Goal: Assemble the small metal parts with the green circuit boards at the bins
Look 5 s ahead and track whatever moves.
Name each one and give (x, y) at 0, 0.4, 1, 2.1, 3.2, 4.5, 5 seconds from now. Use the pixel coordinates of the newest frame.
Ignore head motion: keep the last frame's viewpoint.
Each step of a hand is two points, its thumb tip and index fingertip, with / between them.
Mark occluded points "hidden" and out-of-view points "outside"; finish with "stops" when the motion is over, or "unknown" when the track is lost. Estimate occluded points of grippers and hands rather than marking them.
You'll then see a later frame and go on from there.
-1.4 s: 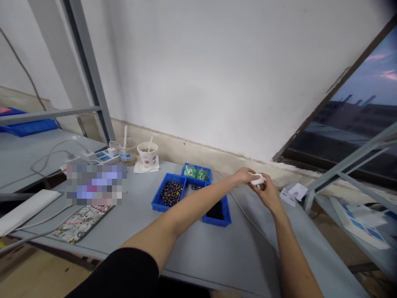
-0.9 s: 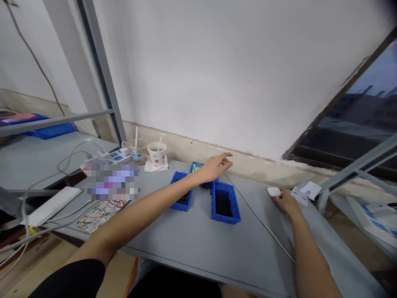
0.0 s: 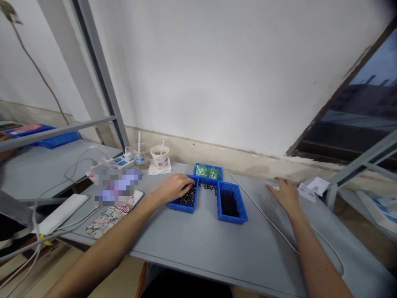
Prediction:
left hand: (192, 184)/(196, 185) (190, 181)/(195, 180) (194, 186)/(198, 186) (203, 191)/(204, 190) (201, 194)/(202, 195) (200, 195)/(202, 197) (202, 197)/(203, 199)
right hand: (267, 183)/(273, 178) (212, 186)/(210, 188) (208, 189)/(204, 193) (208, 191)/(205, 190) (207, 192)/(204, 192) (208, 193)/(204, 195) (207, 194)/(207, 203)

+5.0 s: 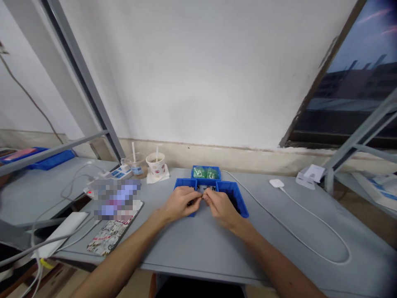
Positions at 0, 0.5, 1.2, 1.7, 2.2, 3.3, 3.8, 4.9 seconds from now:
small dark metal part: (203, 195) (202, 194) (212, 189) hidden hidden hidden hidden hidden
left hand: (199, 198)/(201, 201) (199, 197)/(198, 201) (187, 183)/(185, 191) (189, 183)/(183, 194) (195, 189)/(195, 189) (199, 194)/(199, 192) stops
right hand: (205, 195)/(205, 204) (206, 196)/(202, 197) (212, 187)/(213, 197) (208, 194)/(205, 195) (213, 189)/(206, 192) (202, 191)/(199, 192) (201, 192)/(200, 195) (200, 192)/(197, 190)

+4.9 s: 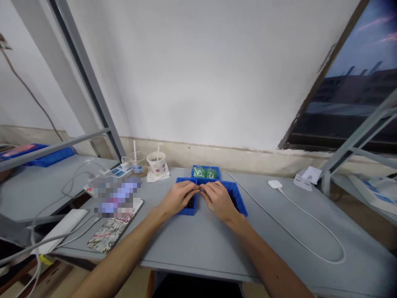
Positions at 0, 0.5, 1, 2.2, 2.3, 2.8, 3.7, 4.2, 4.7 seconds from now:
right hand: (201, 191)/(198, 189) (202, 190)/(200, 191) (202, 191)/(200, 193) (202, 192)/(200, 196) (202, 191)/(201, 197) (202, 191)/(199, 191) (201, 191)/(199, 193) (201, 191)/(198, 190) (202, 191)/(199, 193)

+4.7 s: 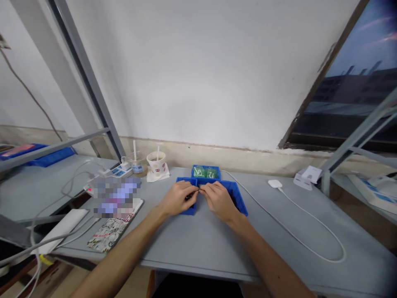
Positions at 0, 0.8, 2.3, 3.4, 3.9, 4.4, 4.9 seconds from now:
left hand: (197, 192)/(198, 196) (197, 192)/(198, 195) (191, 183)/(193, 184) (197, 188)/(200, 187) (196, 187)/(197, 188) (196, 189)/(196, 192) (195, 188)/(195, 193)

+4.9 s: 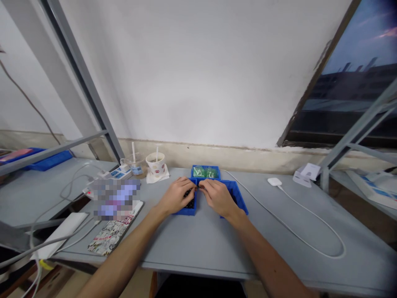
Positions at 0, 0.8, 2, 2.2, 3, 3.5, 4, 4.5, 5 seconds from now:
left hand: (195, 189)/(195, 194) (195, 190)/(195, 194) (196, 190)/(195, 195) (195, 190)/(195, 195) (196, 190)/(195, 195) (196, 188)/(196, 192) (196, 188)/(197, 192) (199, 187)/(202, 188) (207, 188)/(209, 192)
right hand: (200, 189)/(198, 187) (198, 191)/(197, 187) (197, 191)/(198, 190) (198, 192)/(198, 190) (197, 192)/(196, 189) (220, 177)/(218, 182) (244, 174)/(237, 164) (238, 171)/(238, 162) unknown

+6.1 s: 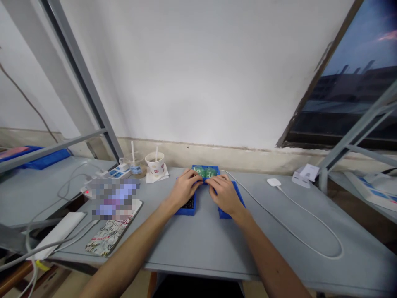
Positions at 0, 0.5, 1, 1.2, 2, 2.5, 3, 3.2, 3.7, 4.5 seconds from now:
left hand: (202, 182)/(203, 181) (202, 182)/(206, 181) (204, 184)/(206, 182) (205, 184)/(205, 183) (205, 185)/(205, 186) (207, 188)/(206, 190) (205, 185)/(204, 185) (205, 187)/(204, 187) (197, 181)/(196, 184) (195, 182)/(194, 185)
right hand: (211, 185)/(204, 183) (207, 183)/(204, 183) (208, 184)/(203, 183) (208, 184)/(204, 184) (208, 184)/(203, 183) (208, 184)/(208, 191) (208, 184)/(204, 182) (208, 184)/(204, 185) (207, 185)/(207, 187) (210, 200)/(207, 200)

